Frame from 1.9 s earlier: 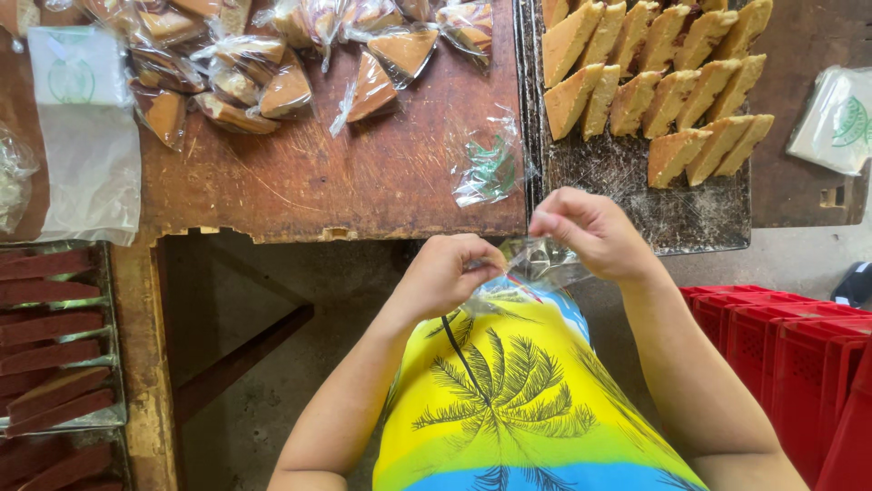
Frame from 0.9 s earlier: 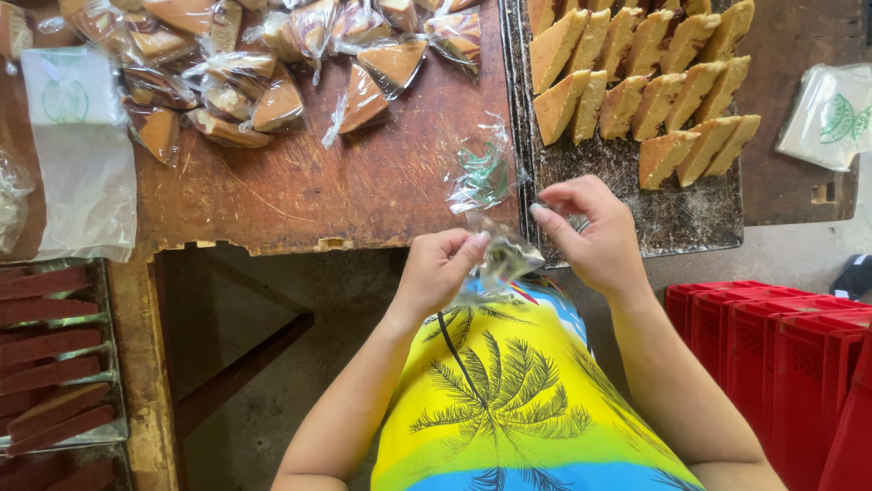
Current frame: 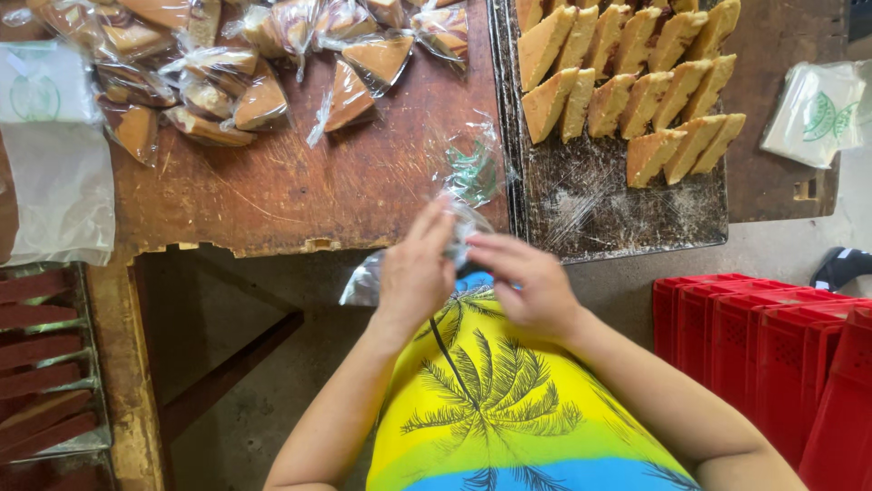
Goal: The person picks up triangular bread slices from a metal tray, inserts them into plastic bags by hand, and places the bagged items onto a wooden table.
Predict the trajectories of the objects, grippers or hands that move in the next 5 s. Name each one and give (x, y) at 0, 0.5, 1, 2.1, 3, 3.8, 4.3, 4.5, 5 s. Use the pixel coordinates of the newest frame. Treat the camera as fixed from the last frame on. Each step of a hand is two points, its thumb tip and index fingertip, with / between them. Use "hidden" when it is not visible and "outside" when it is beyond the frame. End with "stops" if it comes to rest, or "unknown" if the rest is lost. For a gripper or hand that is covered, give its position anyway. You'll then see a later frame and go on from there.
triangular bread slice: (651, 155) (609, 162) (570, 169) (489, 263) (493, 254) (469, 256) (488, 233) (499, 255) (505, 265)
clear plastic bag: (461, 235) (457, 241) (478, 234) (490, 246) (485, 249) (465, 249) (477, 232) (495, 245) (502, 244)
left hand: (447, 253)/(451, 211) (426, 260)/(439, 220) (451, 255)/(468, 207) (481, 262)/(472, 219) (487, 261)/(473, 260) (438, 212)/(430, 216) (466, 236)/(453, 168) (486, 238)/(486, 223) (491, 206)/(477, 192)
right hand: (500, 268)/(478, 238) (633, 139)/(637, 99) (582, 199)/(602, 182) (516, 242)/(534, 247) (505, 226)/(481, 223) (479, 241)/(452, 241) (524, 223)/(509, 224) (517, 248)/(507, 252) (526, 241)/(561, 247)

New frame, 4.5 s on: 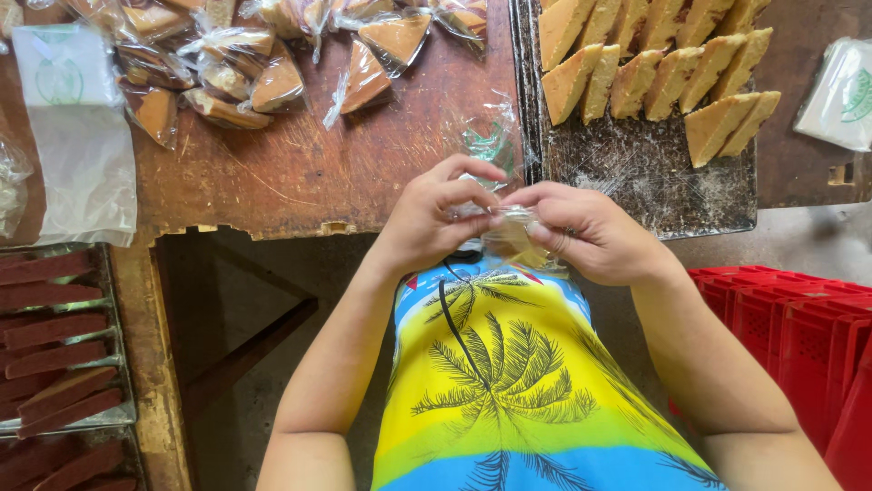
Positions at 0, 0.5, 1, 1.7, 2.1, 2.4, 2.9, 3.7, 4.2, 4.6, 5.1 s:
triangular bread slice: (515, 239) (520, 250) (523, 211) (516, 231) (525, 263) (512, 171) (553, 286) (532, 281) (520, 278) (467, 51) hidden
clear plastic bag: (511, 229) (517, 230) (544, 188) (505, 213) (515, 245) (516, 176) (550, 275) (500, 223) (520, 265) (468, 56) hidden
clear plastic bag: hidden hidden hidden hidden hidden hidden hidden hidden hidden (453, 269) (485, 280)
left hand: (501, 222)/(502, 207) (507, 191)/(492, 177) (506, 232)/(496, 227) (499, 226)/(470, 160) (499, 264)/(499, 229) (495, 203)/(489, 203) (506, 242)/(512, 256) (498, 228)/(503, 217) (516, 251)/(512, 246) (404, 204)/(427, 207) (402, 178)/(419, 195)
right hand: (533, 233)/(523, 237) (542, 227)/(578, 234) (576, 181)/(597, 193) (537, 201)/(555, 212) (532, 245)/(562, 243) (545, 187)/(543, 176) (571, 233)/(552, 233) (508, 209)/(496, 214) (520, 239)/(523, 253) (512, 158)/(514, 149) (501, 225)/(506, 240)

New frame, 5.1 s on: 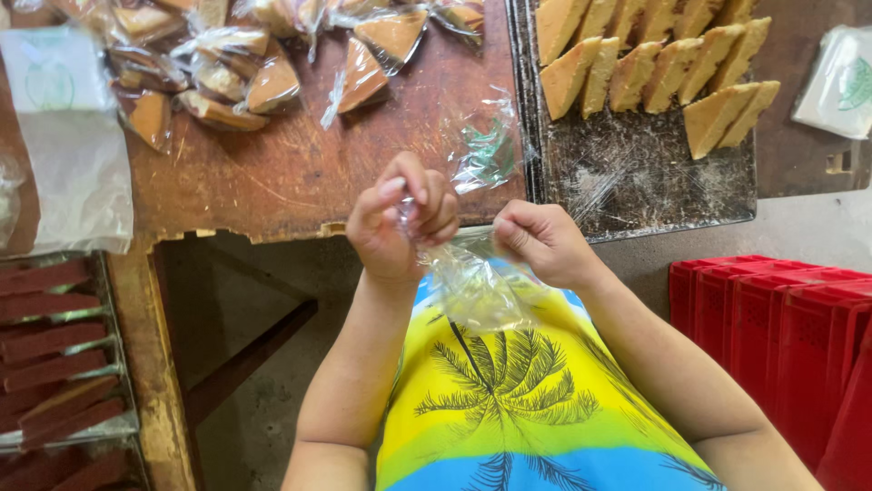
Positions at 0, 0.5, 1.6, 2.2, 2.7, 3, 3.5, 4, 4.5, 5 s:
triangular bread slice: (714, 119) (714, 119) (714, 119) (714, 119) (714, 119) (714, 119) (714, 119) (676, 131) (596, 134) (501, 220)
clear plastic bag: (480, 284) (525, 210) (561, 234) (553, 252) (493, 202) (494, 198) (443, 217) (477, 230) (506, 240) (497, 226)
left hand: (394, 184)/(411, 200) (271, 156)/(314, 175) (436, 208)/(421, 185) (516, 243)/(508, 258) (469, 210)/(459, 219) (470, 224)/(486, 181) (418, 233)/(432, 193) (444, 240)/(461, 206) (474, 250)/(497, 214) (487, 232)/(495, 186)
right hand: (495, 228)/(500, 242) (588, 199)/(580, 204) (583, 206)/(574, 198) (583, 206)/(590, 184) (513, 233)/(527, 195) (527, 221)/(537, 165) (524, 232)/(519, 203) (688, 126)/(701, 114) (611, 145)/(624, 133) (505, 249)/(515, 224)

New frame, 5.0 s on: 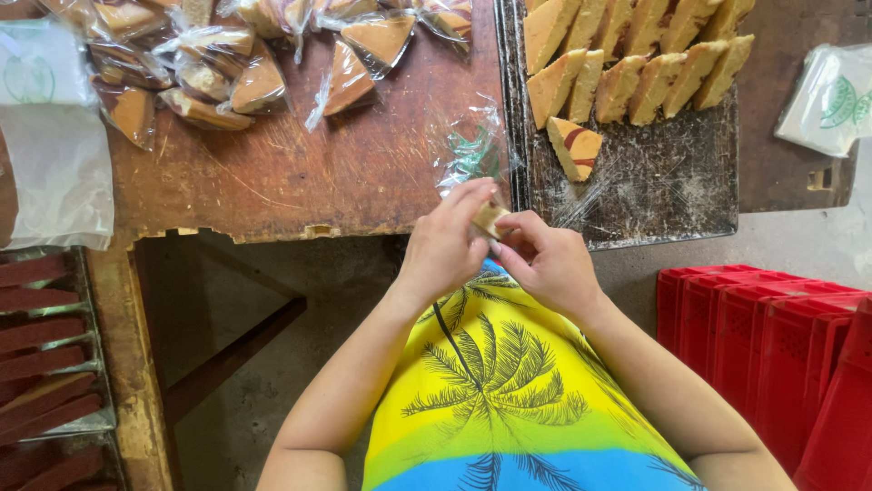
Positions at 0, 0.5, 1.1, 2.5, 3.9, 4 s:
triangular bread slice: (489, 220) (498, 258) (539, 302) (500, 230) hidden hidden
clear plastic bag: (486, 225) (494, 243) (532, 293) (492, 247) hidden hidden
left hand: (476, 231)/(485, 185) (466, 242)/(449, 220) (497, 260)/(490, 270) (502, 269)/(491, 253) (364, 211)/(372, 229) (388, 194)/(388, 209)
right hand: (494, 249)/(505, 224) (510, 234)/(539, 239) (531, 252)/(526, 262) (497, 240)/(501, 232) (554, 193)/(547, 194) (556, 203)/(552, 200)

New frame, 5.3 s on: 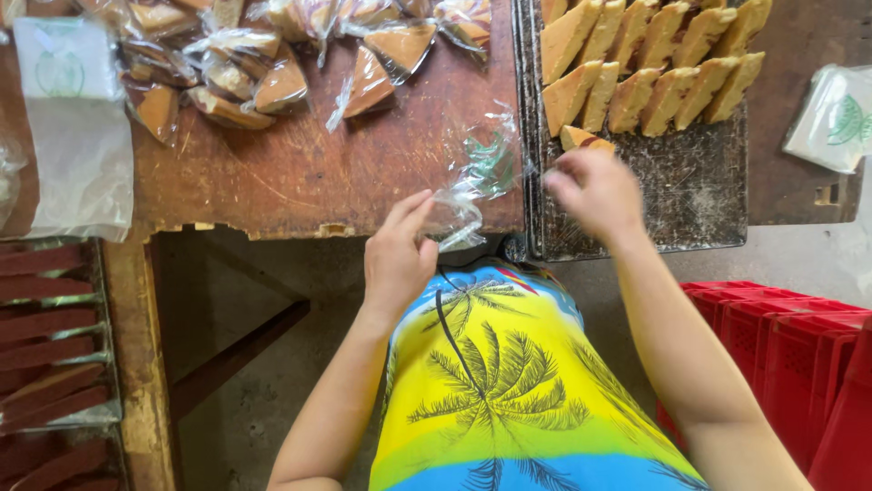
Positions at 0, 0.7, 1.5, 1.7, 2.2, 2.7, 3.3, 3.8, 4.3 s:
marbled triangular bread slice: (583, 140) (582, 171) (532, 267) (544, 273) (534, 182) (555, 297) (514, 312) (488, 321) hidden
clear plastic bag: (456, 221) (500, 238) (518, 248) (521, 251) (522, 196) (520, 282) (484, 250) (504, 293) hidden
left hand: (424, 240)/(432, 200) (475, 258)/(498, 201) (494, 251)/(476, 230) (488, 272)/(512, 215) (497, 237)/(488, 256) (505, 268)/(511, 252) (482, 243)/(481, 233) (489, 277)/(482, 272) (436, 237)/(418, 204)
right hand: (547, 184)/(564, 162) (569, 192)/(577, 150) (529, 240)/(562, 249) (533, 225)/(546, 219) (545, 235)/(535, 240) (512, 297)/(509, 290) (495, 247)/(487, 230) (477, 259)/(479, 268) (464, 249)/(469, 249)

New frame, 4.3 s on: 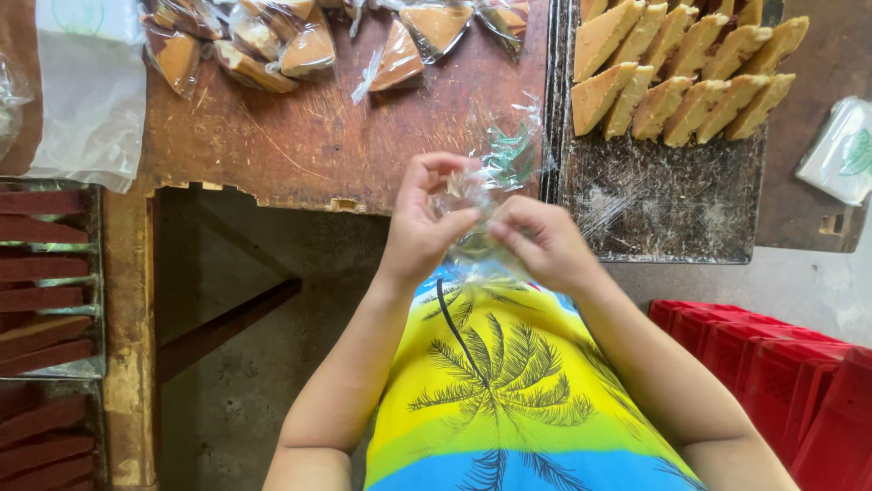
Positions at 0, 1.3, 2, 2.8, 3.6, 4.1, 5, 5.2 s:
triangular bread slice: (598, 97) (598, 97) (598, 97) (595, 176) (532, 240) (529, 209) (545, 248) (540, 250)
clear plastic bag: (477, 232) (543, 235) (476, 219) (519, 247) (511, 217) (537, 186) (538, 242) (536, 247)
left hand: (467, 218)/(452, 183) (522, 227)/(505, 241) (447, 235)/(463, 203) (492, 252)/(517, 226) (492, 233)/(464, 202) (503, 219)/(499, 233) (533, 249)/(520, 227) (518, 262)/(506, 243)
right hand: (487, 236)/(492, 237) (573, 209)/(582, 181) (503, 227)/(508, 191) (623, 189)/(633, 181) (539, 232)/(550, 229) (582, 186)/(599, 197) (561, 238)/(554, 239) (552, 261)/(568, 257)

